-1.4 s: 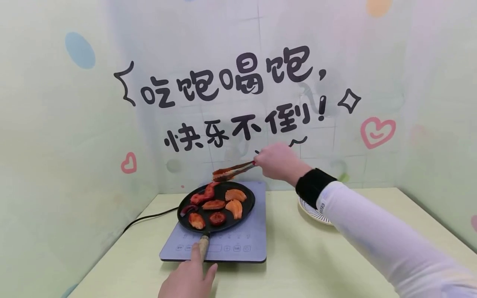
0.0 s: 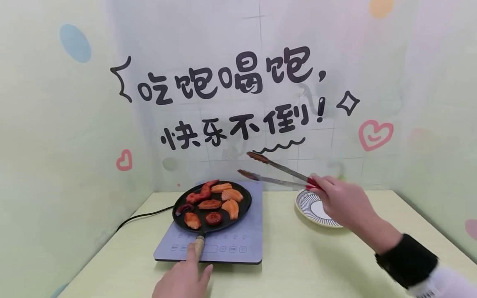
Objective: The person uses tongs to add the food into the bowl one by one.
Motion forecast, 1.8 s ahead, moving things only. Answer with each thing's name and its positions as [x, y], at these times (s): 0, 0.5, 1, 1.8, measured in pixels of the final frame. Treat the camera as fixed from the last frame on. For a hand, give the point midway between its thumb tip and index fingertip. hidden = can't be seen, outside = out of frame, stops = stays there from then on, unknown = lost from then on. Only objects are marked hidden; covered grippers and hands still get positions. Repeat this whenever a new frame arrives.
metal tongs with red handles: [287, 176] [343, 204] [338, 215] [346, 241]
right hand: [303, 187] [361, 219] [352, 228] [332, 250]

